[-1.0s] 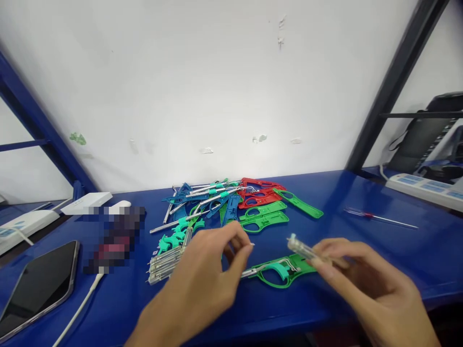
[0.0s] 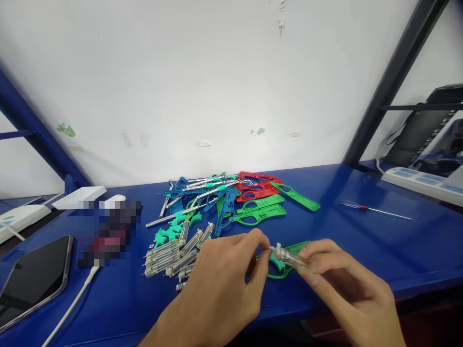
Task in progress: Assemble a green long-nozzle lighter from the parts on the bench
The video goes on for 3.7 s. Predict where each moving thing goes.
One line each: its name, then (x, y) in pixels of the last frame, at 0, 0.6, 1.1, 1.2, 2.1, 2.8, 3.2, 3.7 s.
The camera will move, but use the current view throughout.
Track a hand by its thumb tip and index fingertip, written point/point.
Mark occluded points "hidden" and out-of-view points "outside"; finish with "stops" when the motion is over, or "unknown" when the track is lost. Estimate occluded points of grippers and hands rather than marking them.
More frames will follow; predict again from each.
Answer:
clear lighter fuel tank: (292, 257) (297, 255) (290, 259) (291, 261) (295, 270) (292, 261) (295, 263) (329, 239)
left hand: (263, 252)/(269, 261) (264, 247)/(268, 259) (269, 245)/(268, 266) (270, 246)/(270, 268) (271, 261)/(277, 287) (281, 250)/(272, 275) (282, 251)/(275, 274) (274, 244)/(269, 269)
right hand: (301, 267)/(306, 277) (300, 261)/(293, 247) (295, 267)/(285, 259) (294, 268)/(287, 263) (293, 268)/(292, 269) (295, 265)/(291, 263) (297, 268)/(292, 262) (338, 236)/(326, 236)

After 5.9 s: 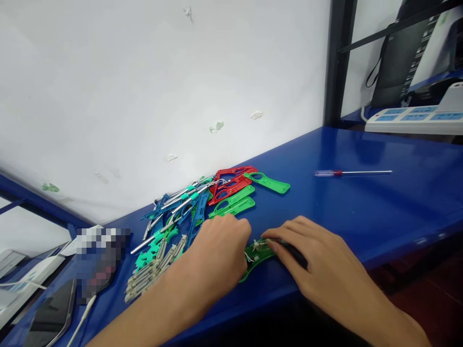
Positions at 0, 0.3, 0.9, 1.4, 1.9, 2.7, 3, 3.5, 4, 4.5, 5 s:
clear lighter fuel tank: (268, 242) (268, 244) (262, 243) (258, 243) (258, 246) (258, 251) (259, 250) (256, 247) (257, 252) stops
green lighter body with long metal nozzle: (250, 261) (241, 266) (234, 270) (231, 273) (233, 274) (234, 274) (234, 274) (232, 274) (230, 277) stops
left hand: (226, 244)/(238, 257) (242, 244)/(246, 248) (234, 249)/(244, 248) (234, 252)/(243, 253) (237, 253)/(245, 256) (238, 254)/(247, 259) (237, 256)/(247, 260) (237, 255)/(245, 257) (237, 258)/(246, 263) stops
right hand: (273, 241)/(261, 241) (272, 241)/(261, 240) (269, 242)/(258, 242) (268, 241)/(256, 242) (268, 245)/(256, 246) (270, 248)/(257, 250) (271, 249)/(256, 249) (269, 245)/(254, 246) (269, 249)/(255, 251) stops

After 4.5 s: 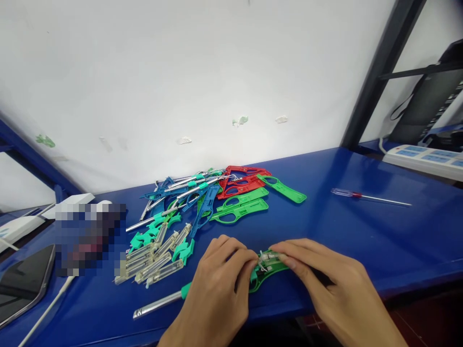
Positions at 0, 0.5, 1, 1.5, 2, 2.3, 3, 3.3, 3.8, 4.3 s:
left hand: (250, 257)/(261, 266) (250, 257)/(264, 264) (251, 257)/(264, 266) (250, 256)/(262, 263) (251, 255)/(264, 263) (248, 260)/(263, 250) (253, 266)/(269, 258) (253, 265)/(270, 258) (253, 265)/(261, 262) (253, 266)/(263, 262)
right hand: (285, 254)/(269, 254) (286, 253)/(272, 256) (285, 253)/(272, 257) (287, 252)/(274, 255) (286, 253)/(272, 254) (288, 249)/(275, 254) (289, 246)/(277, 247) (286, 246)/(276, 247) (288, 246)/(277, 248) (289, 248)/(277, 253)

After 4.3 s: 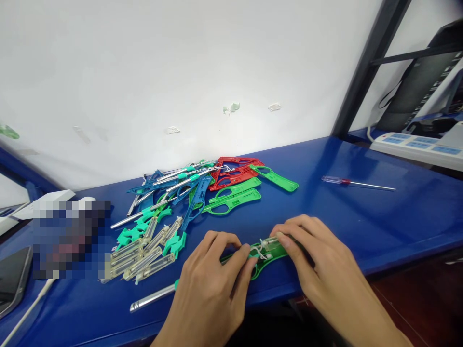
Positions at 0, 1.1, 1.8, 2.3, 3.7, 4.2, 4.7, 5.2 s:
clear lighter fuel tank: (273, 241) (274, 244) (275, 245) (279, 252) (276, 250) (282, 262) stops
green lighter body with long metal nozzle: (255, 262) (250, 266) (249, 267) (250, 265) (254, 267) (254, 275) (255, 275) (251, 267)
left hand: (246, 255)/(256, 251) (234, 268)/(239, 253) (238, 280)/(240, 257) (237, 274)/(244, 255) (257, 269)/(268, 256) (261, 277)/(272, 262) (260, 278)/(272, 264) (260, 278)/(274, 270)
right hand: (282, 236)/(270, 241) (285, 239)/(272, 244) (285, 240)/(274, 245) (285, 242)/(275, 250) (284, 244)/(273, 249) (288, 260)/(278, 265) stops

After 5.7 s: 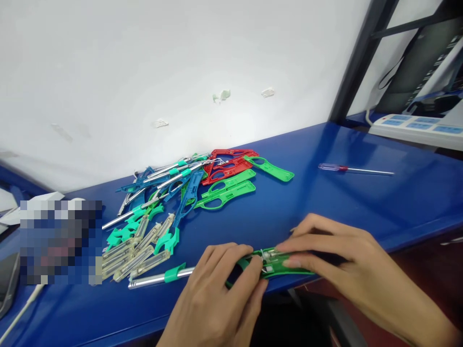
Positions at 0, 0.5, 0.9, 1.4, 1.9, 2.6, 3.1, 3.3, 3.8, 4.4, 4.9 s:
clear lighter fuel tank: (278, 254) (283, 253) (282, 245) (282, 245) (282, 245) (282, 245) (282, 245) (282, 245) hidden hidden hidden
green lighter body with long metal nozzle: (244, 265) (240, 265) (241, 261) (241, 263) (241, 263) (236, 266) (202, 286) (202, 286) (228, 274) (234, 272) (244, 268)
green lighter casing cover: (271, 169) (271, 169) (271, 169) (271, 169) (276, 172) (287, 179) (280, 209) (254, 238) (259, 249) (258, 258) (263, 255)
left hand: (253, 275)/(266, 263) (253, 274)/(268, 261) (258, 277)/(265, 251) (135, 230)/(148, 220) (101, 226)/(120, 202) (210, 270)/(211, 269) (198, 257)/(190, 201) (197, 266)/(201, 231) (217, 270)/(214, 253) (218, 277)/(212, 274) (226, 281)/(217, 276)
right hand: (281, 254)/(274, 258) (281, 269)/(271, 254) (284, 267)/(278, 242) (289, 210)/(278, 193) (287, 187)/(282, 176) (306, 188)/(297, 175) (311, 207)/(302, 200) (297, 232)/(285, 217) (279, 254)/(272, 233) (277, 263)/(268, 239) (285, 261)/(274, 238)

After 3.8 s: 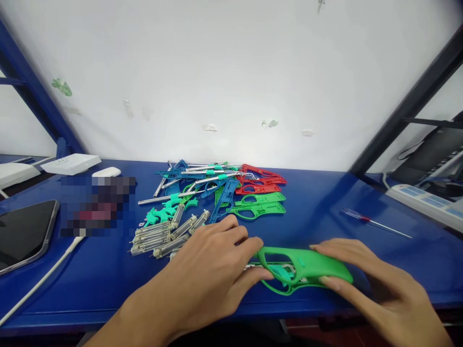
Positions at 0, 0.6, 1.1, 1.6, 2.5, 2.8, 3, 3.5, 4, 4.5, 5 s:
green lighter casing cover: (305, 263) (295, 273) (300, 271) (302, 275) (301, 270) (302, 272) stops
left hand: (269, 270)/(258, 255) (259, 279)/(248, 275) (265, 285)/(254, 278) (265, 284)/(254, 278) (266, 279)/(257, 276) (266, 278)/(258, 275) (265, 277)/(260, 273) (263, 276)/(259, 278) (254, 278)/(263, 264) (262, 282)/(258, 270) (261, 282)/(257, 282)
right hand: (320, 274)/(314, 253) (309, 283)/(302, 258) (315, 284)/(307, 259) (317, 287)/(307, 263) (318, 283)/(307, 258) (316, 282)/(309, 258) (314, 279)/(306, 256) (311, 265)/(298, 257) (301, 263)/(293, 263) (302, 262)/(294, 265) (301, 266)/(296, 265)

